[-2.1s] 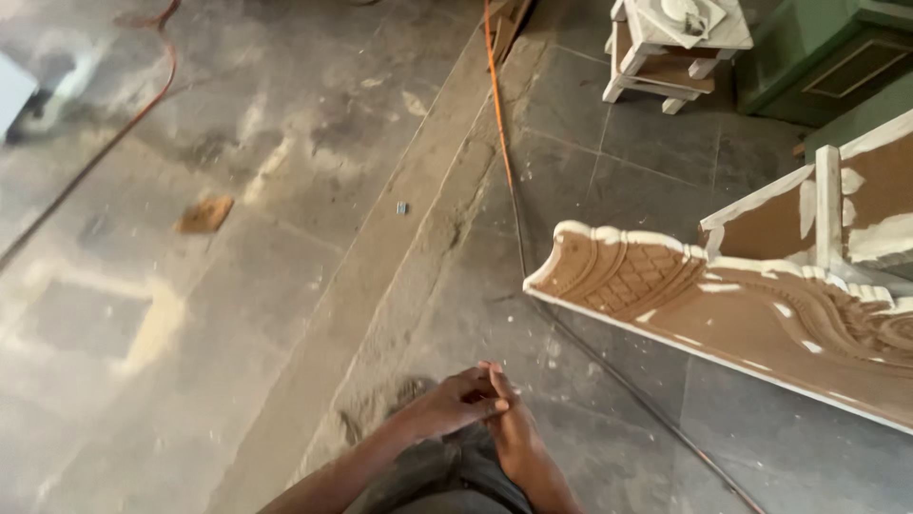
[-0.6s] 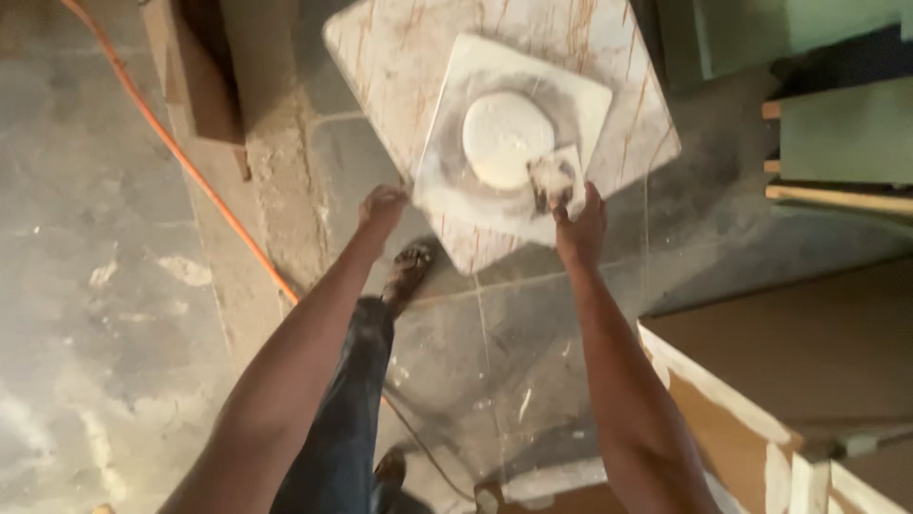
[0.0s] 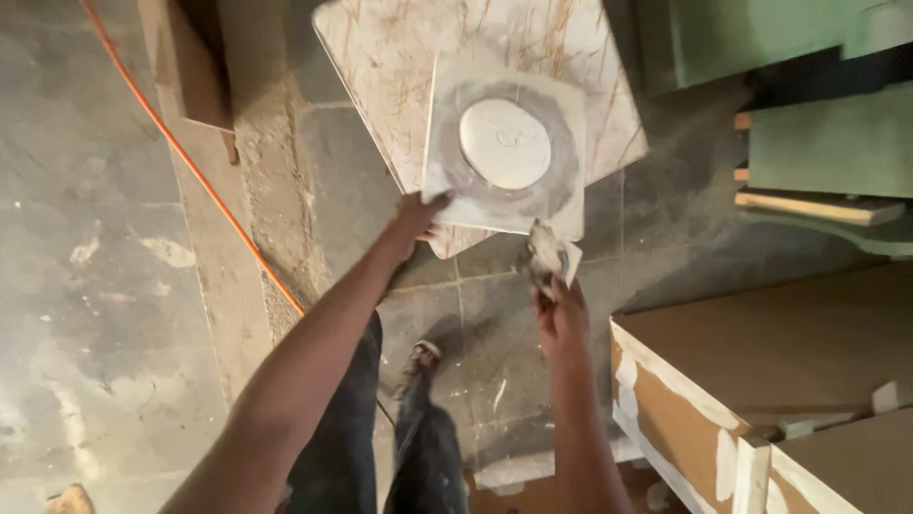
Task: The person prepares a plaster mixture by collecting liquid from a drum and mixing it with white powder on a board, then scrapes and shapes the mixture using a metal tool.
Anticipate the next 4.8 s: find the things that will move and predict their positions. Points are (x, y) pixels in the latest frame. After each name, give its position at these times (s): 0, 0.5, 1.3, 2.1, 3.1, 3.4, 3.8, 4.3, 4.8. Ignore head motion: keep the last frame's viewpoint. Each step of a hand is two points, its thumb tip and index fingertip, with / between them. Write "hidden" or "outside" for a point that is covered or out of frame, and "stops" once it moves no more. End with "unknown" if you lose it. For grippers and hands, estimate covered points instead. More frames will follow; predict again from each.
square white mixing board with plaster: (505, 146) outside outside outside outside outside outside outside outside
flat metal scraper: (552, 257) outside outside outside outside outside outside outside outside
left hand: (448, 193)/(426, 197) (423, 488)/(433, 458) outside outside outside outside outside outside outside
right hand: (555, 276)/(552, 271) (558, 403)/(565, 414) outside outside outside outside outside outside outside

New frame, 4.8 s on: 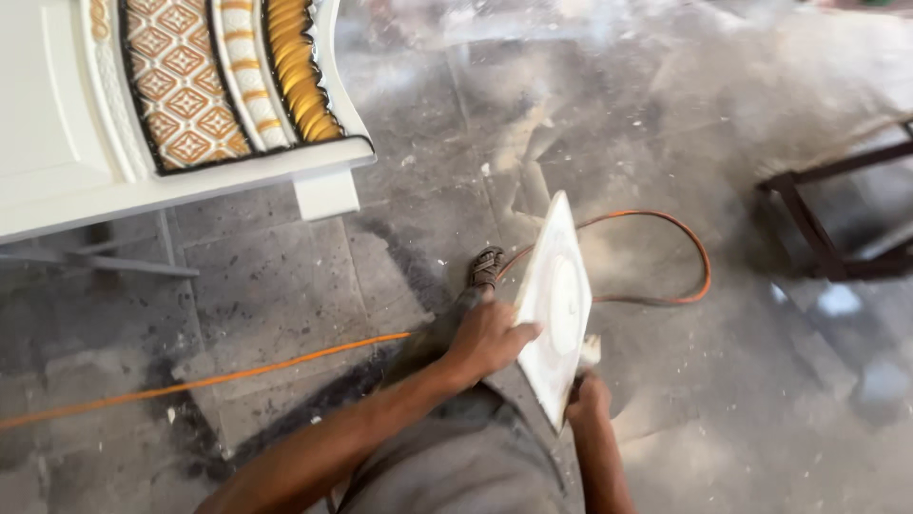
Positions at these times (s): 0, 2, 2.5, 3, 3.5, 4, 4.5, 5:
square white mixing board with plaster: (556, 308) outside outside outside outside stops
flat metal scraper: (589, 351) outside outside outside outside outside outside outside
left hand: (540, 327)/(514, 338) outside outside outside outside outside outside outside
right hand: (585, 368)/(569, 362) outside outside outside outside outside outside outside

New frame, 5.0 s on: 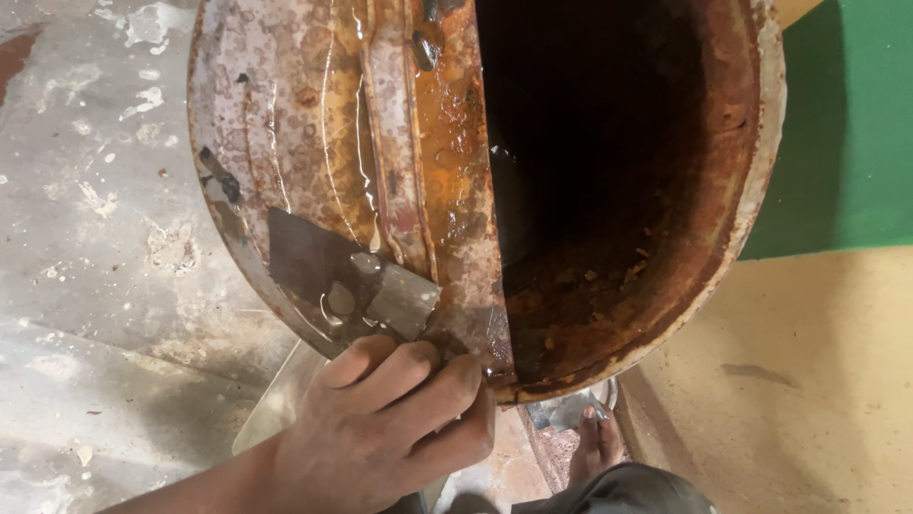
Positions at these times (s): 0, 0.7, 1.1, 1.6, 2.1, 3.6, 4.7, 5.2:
flat metal scraper: (564, 411) (572, 410) (552, 482) stops
rusty half-open drum: (486, 164) (486, 177) (486, 186) (480, 185) (488, 153) (444, 124) (422, 122) (416, 124)
small stained cup: hidden hidden hidden hidden (684, 374) (494, 218) hidden hidden
left hand: (466, 414)/(479, 397) (468, 418)/(478, 407) (468, 423)/(476, 409) (454, 426)/(477, 395) (450, 433)/(484, 398) (438, 412)/(469, 397) (451, 424)/(469, 401) (436, 430)/(466, 394)
right hand: (581, 358)/(592, 350) (592, 370)/(604, 352) (590, 373)/(604, 350) (564, 317)/(581, 296) (750, 444)/(744, 429) (538, 173)/(525, 160) (504, 189)/(507, 183) (503, 199)/(508, 192)

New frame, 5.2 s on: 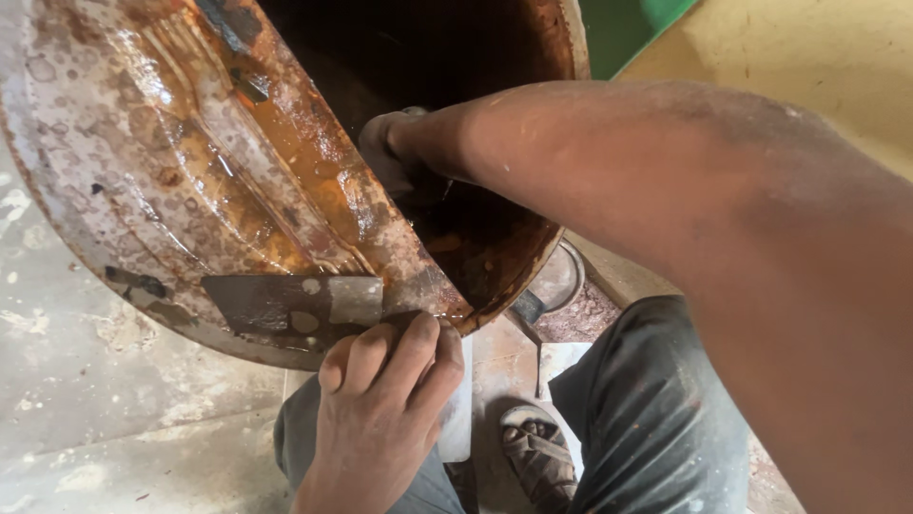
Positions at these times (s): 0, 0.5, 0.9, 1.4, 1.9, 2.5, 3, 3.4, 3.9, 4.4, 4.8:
square white mixing board with plaster: (456, 421) (456, 421) (456, 421) (456, 421) (456, 421) (456, 421) (456, 421) (456, 421) (405, 401) (418, 381) (418, 381)
flat metal scraper: (561, 361) (561, 361) (561, 361) (561, 361) (561, 361) (561, 361) (561, 361) (561, 361) (561, 361) (568, 359) (580, 354)
rusty half-open drum: (300, 143) (301, 145) (311, 138) (304, 135) (271, 74) (400, 237) (390, 347) (390, 347) (390, 347) hidden hidden
small stained cup: hidden hidden hidden (410, 140) outside (556, 294) (432, 335) (332, 358) (247, 387) (262, 399) (262, 399)
left hand: (441, 379)/(451, 343) (437, 377)/(450, 340) (434, 374)/(454, 340) (402, 350)/(425, 313) (377, 269)/(407, 236) (375, 240)/(416, 210) (439, 357)/(431, 339) (341, 371)/(333, 373) (252, 402)/(243, 399) (405, 353)/(384, 323) (428, 346)/(405, 296)
right hand: (415, 152)/(417, 144) (409, 162)/(413, 153) (394, 165)/(400, 154) (481, 123)/(479, 125) (666, 33)/outside (630, 295)/(608, 284) (485, 321)/(470, 319) (476, 339)/(493, 305) (495, 325)/(495, 327) (574, 363)/(594, 328) (600, 355)/(594, 335)

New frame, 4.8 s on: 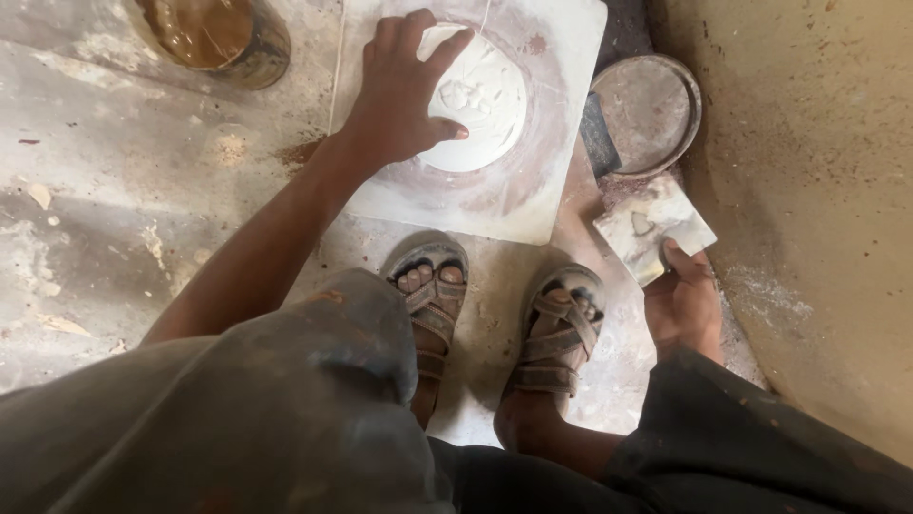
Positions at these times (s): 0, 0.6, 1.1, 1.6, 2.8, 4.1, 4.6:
flat metal scraper: (653, 228) (574, 153) (585, 125) (535, 167) (562, 121) (544, 102) (547, 107)
left hand: (464, 137)/(466, 37) (473, 154)/(457, 80) (465, 113)/(455, 87) (520, 168)/(521, 154) (472, 143)/(456, 85) (482, 216)/(490, 106) (490, 150)/(478, 78)
right hand: (671, 246)/(672, 222) (589, 142)/(589, 137) (593, 121)/(597, 103) (575, 138)/(581, 96) (570, 118)/(575, 113) (548, 110)/(553, 90) (557, 111)/(561, 98)

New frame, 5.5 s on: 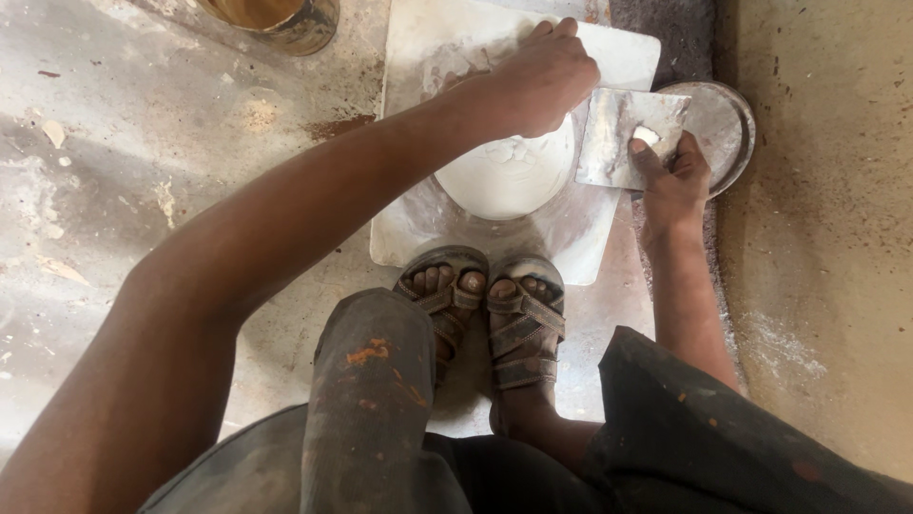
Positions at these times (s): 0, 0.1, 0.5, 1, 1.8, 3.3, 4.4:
flat metal scraper: (631, 138) (631, 139) (632, 140) (627, 138) (623, 138) (627, 119) (627, 143)
left hand: (556, 100)/(559, 105) (564, 96)/(561, 101) (556, 113)/(556, 113) (561, 123)/(567, 117) (551, 121)/(558, 130) (569, 151)/(578, 128) (632, 295)/(655, 266)
right hand: (633, 141)/(645, 123) (634, 141)/(647, 125) (635, 142)/(646, 129) (631, 140)/(641, 123) (636, 145)/(687, 116) (590, 129)/(575, 118) (720, 110)/(712, 95)

